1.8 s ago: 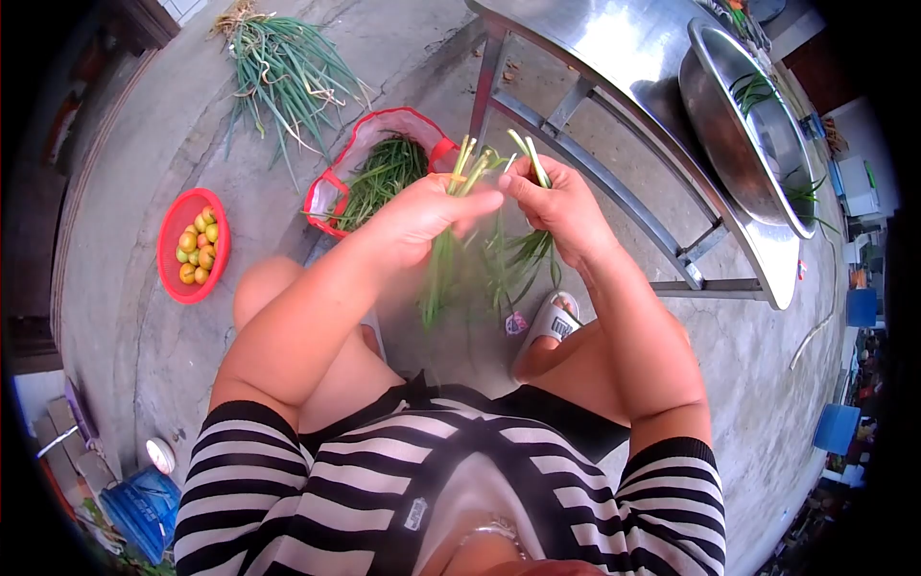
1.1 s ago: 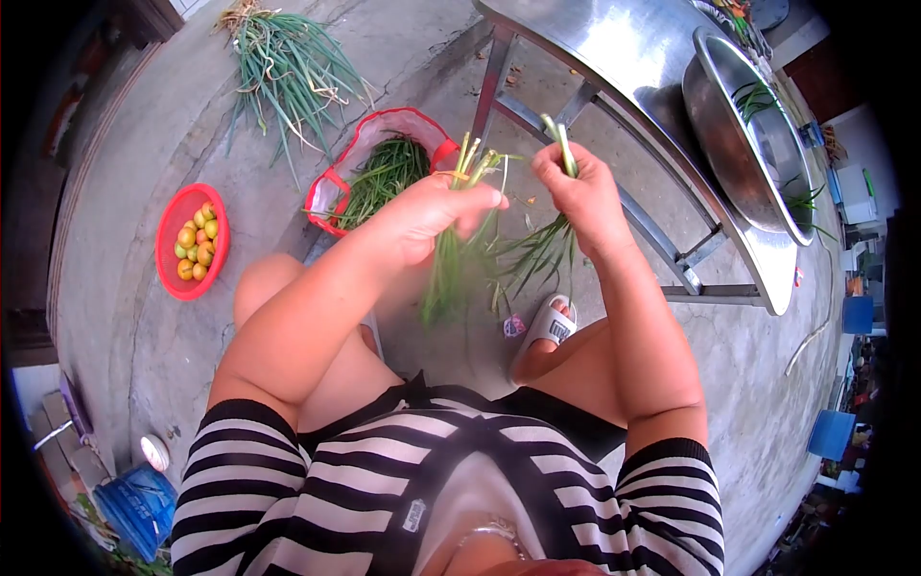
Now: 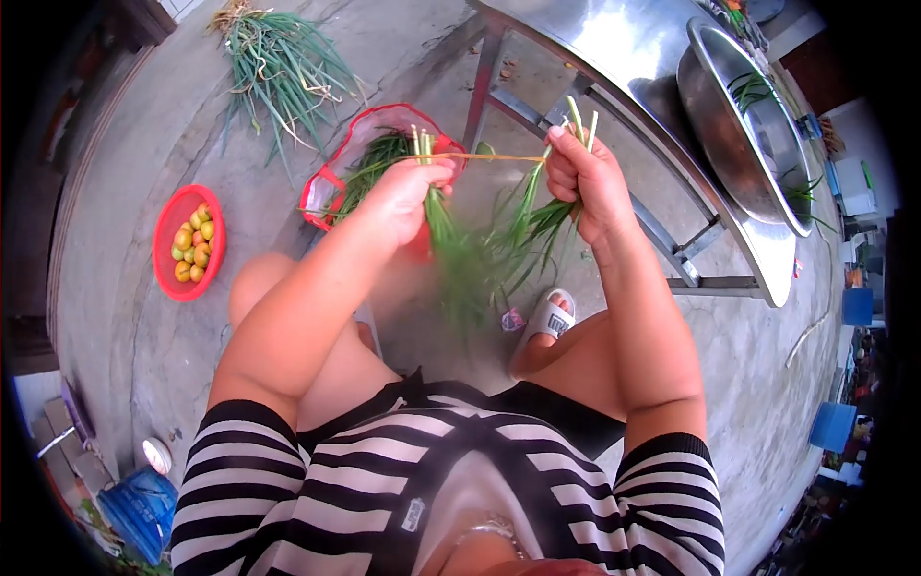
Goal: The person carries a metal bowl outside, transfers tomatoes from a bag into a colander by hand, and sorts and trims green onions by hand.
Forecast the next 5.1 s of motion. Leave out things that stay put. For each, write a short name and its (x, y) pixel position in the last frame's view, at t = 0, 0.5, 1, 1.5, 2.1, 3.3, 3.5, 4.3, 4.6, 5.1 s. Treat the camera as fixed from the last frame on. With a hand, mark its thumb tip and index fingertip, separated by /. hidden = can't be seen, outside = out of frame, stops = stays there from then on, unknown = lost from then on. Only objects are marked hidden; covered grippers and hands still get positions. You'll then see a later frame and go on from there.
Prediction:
bunch of trimmed green onions: (574, 194) (575, 195) (560, 201) (553, 204) (595, 185) (586, 385) (586, 379) (570, 353) (614, 464) (617, 337)
bunch of untrimmed green onions: (436, 213) (416, 195) (452, 208) (445, 216) (428, 226) (388, 169) (384, 171) (456, 399) (489, 464) (494, 371)
left hand: (452, 169)/(456, 162) (447, 202)/(444, 189) (503, 188)/(501, 186) (493, 180)/(487, 176) (464, 171)/(471, 171) (408, 141)/(410, 147) (403, 150)/(404, 163) (472, 336)/(478, 328) (540, 430)/(545, 411) (550, 326)/(539, 315)
right hand: (552, 132)/(565, 146) (538, 148)/(558, 159) (529, 144)/(545, 160) (513, 165)/(515, 169) (567, 145)/(579, 147) (543, 423)/(546, 422) (557, 420)/(559, 418) (527, 326)/(524, 329) (576, 452)/(583, 438) (562, 304)/(562, 303)

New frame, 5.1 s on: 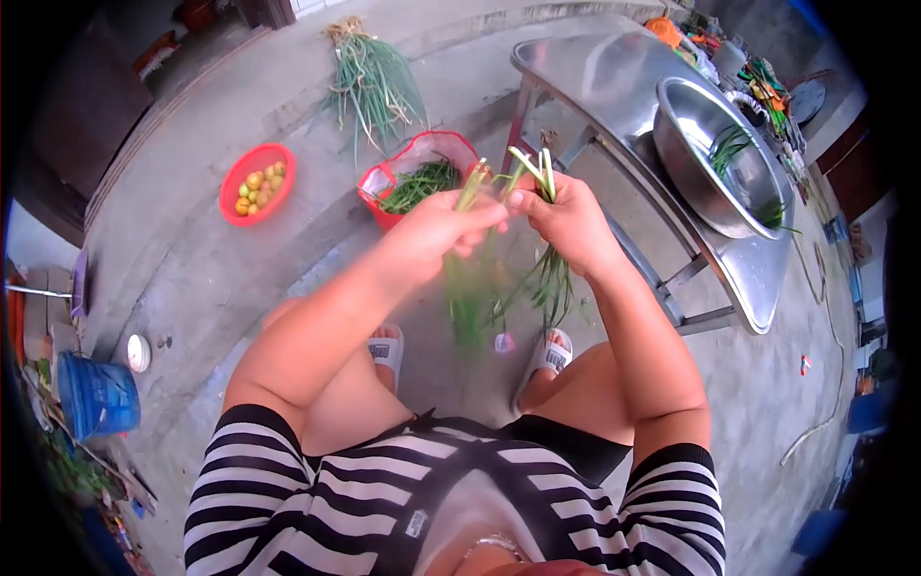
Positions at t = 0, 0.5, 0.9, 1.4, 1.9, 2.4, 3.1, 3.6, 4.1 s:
bunch of trimmed green onions: (553, 238) (568, 219) (516, 228) (497, 239) (541, 224) (521, 230) (521, 241) (535, 224) (571, 229)
bunch of untrimmed green onions: (460, 245) (437, 236) (449, 242) (458, 231) (418, 209) (442, 225) (443, 229) (440, 232) (435, 237)
left hand: (502, 212)/(498, 213) (470, 202)/(471, 208) (477, 196)/(485, 211) (461, 190)/(483, 191) (438, 184)/(443, 187) (480, 212)/(477, 210) (473, 220)/(469, 220) (467, 218)/(463, 219) (466, 210)/(467, 215)
right hand: (510, 196)/(512, 201) (534, 205)/(539, 208) (502, 177)/(499, 193) (464, 206)/(467, 210) (520, 181)/(528, 187) (489, 194)/(492, 199) (485, 214)/(489, 217) (523, 183)/(524, 186) (534, 198)/(536, 193)

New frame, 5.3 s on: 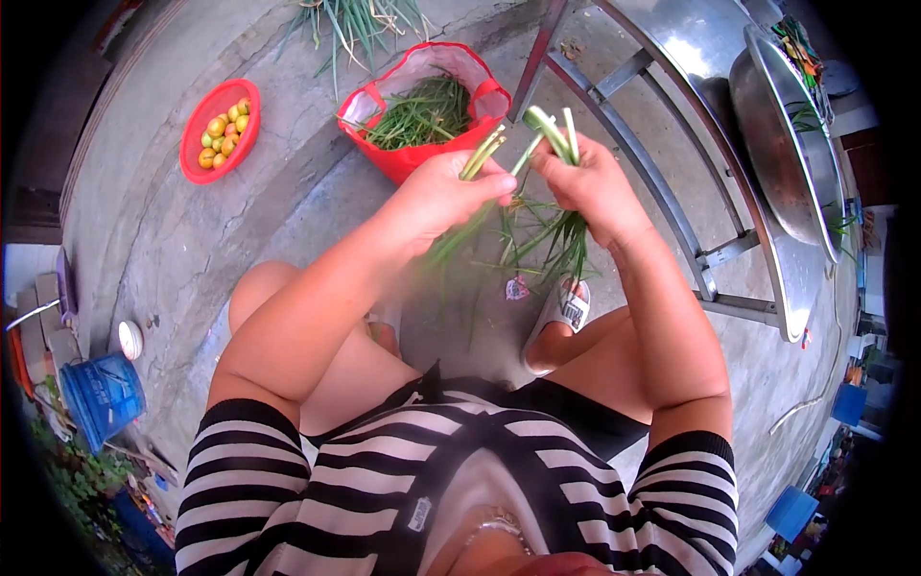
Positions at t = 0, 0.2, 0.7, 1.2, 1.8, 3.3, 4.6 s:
bunch of trimmed green onions: (574, 209) (606, 187) (584, 197) (553, 214) (578, 202) (556, 216) (559, 214)
bunch of untrimmed green onions: (455, 209) (453, 213) (457, 210) (479, 199) (432, 155) (448, 196) (446, 187)
left hand: (513, 180)/(507, 185) (505, 180)/(501, 188) (503, 169)/(511, 183) (485, 158)/(514, 161) (467, 154)/(471, 143) (499, 179)/(505, 190) (504, 174)/(506, 182)
right hand: (536, 155)/(538, 158) (598, 118)/(598, 120) (543, 154)/(535, 151) (507, 153)/(510, 159) (545, 135)/(552, 142) (506, 165)/(509, 165) (513, 157)/(523, 162)

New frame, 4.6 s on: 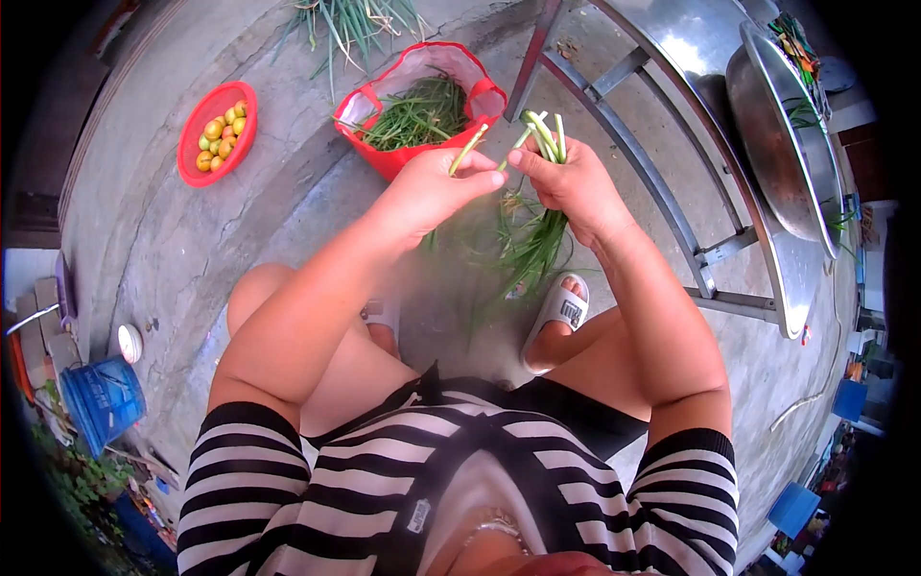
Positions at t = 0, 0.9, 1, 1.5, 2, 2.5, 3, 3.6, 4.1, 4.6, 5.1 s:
bunch of trimmed green onions: (555, 213) (581, 196) (593, 193) (572, 213) (553, 204) (554, 209) (588, 199) (562, 210) (604, 202) (553, 209) (587, 187)
bunch of untrimmed green onions: (442, 187) (433, 163) (429, 162) (442, 170) (469, 184) (495, 182) (477, 183) (498, 179) (468, 179) (503, 173) (480, 193)
left hand: (500, 174)/(502, 182) (477, 168)/(465, 161) (472, 167)/(459, 158) (496, 177)/(485, 172) (469, 128)/(505, 142) (497, 165)/(495, 161) (479, 150)/(495, 157) (492, 178)/(495, 173) (473, 164)/(480, 166) (508, 167)/(512, 169) (492, 165)/(503, 180)
right hand: (509, 157)/(519, 161) (590, 123)/(590, 123) (598, 122)/(597, 127) (509, 158)/(525, 160) (508, 154)/(502, 150) (511, 156)/(513, 156) (535, 163)/(532, 147) (509, 171)/(519, 174) (560, 152)/(572, 160) (514, 161)/(513, 168) (569, 116)/(571, 124)

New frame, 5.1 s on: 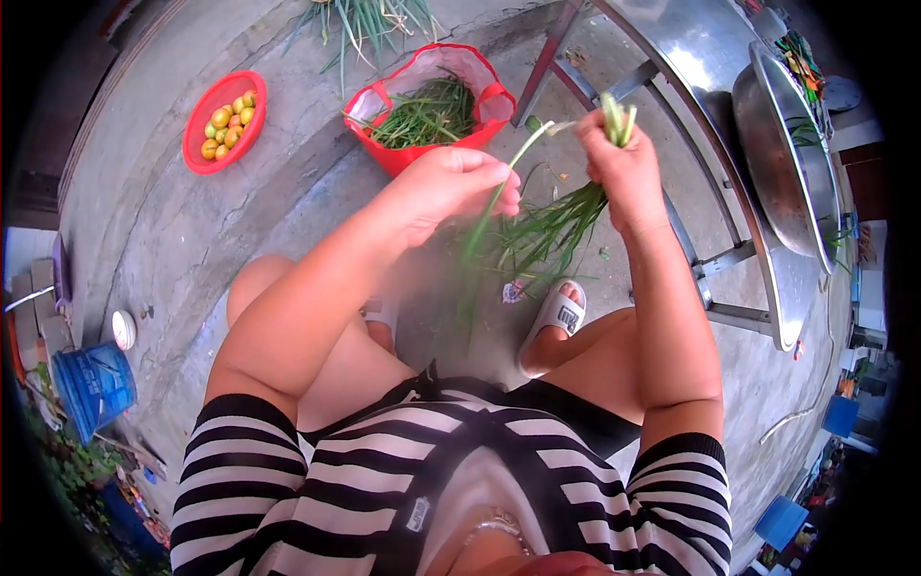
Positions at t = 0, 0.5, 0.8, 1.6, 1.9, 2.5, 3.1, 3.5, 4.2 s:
bunch of trimmed green onions: (596, 194) (578, 215) (536, 220) (393, 134) (389, 128) (381, 114) (396, 117) (381, 114) (394, 116)
left hand: (506, 167)/(515, 183) (508, 163)/(517, 180) (550, 179)/(555, 195) (322, 36)/(331, 59) (315, 36)/(325, 52) (286, 38)/(292, 60) (294, 34)/(301, 57) (281, 38)/(287, 53) (286, 40)/(295, 54)
right hand: (582, 125)/(584, 133) (536, 154)/(529, 153) (533, 115)/(520, 134) (549, 124)/(534, 128) (509, 181)/(509, 186) (562, 137)/(556, 146) (533, 154)/(534, 147) (553, 159)/(553, 143) (529, 167)/(530, 159)

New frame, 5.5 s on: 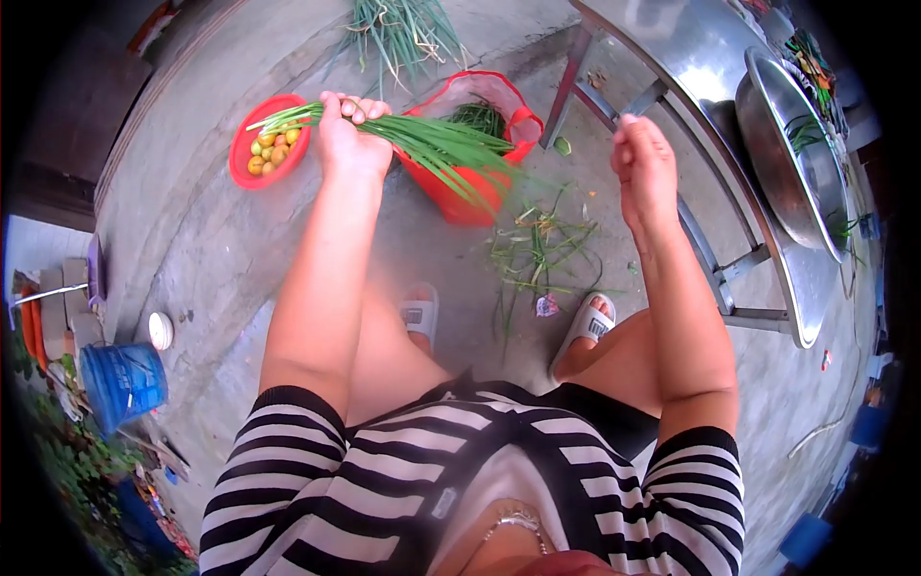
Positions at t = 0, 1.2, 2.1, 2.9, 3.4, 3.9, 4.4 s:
bunch of trimmed green onions: (410, 137) (841, 116) (833, 185) stops
left hand: (322, 92)/(342, 101) (524, 183)/(526, 166) (420, 102)/(427, 88) (337, 89)/(347, 77) (348, 87)/(359, 76) stops
right hand: (631, 117)/(624, 139) (842, 133)/(842, 106) (624, 57)/(625, 40) (442, 161)/(428, 151) (427, 163)/(419, 155) (448, 157)/(437, 134) (466, 153)/(452, 141)

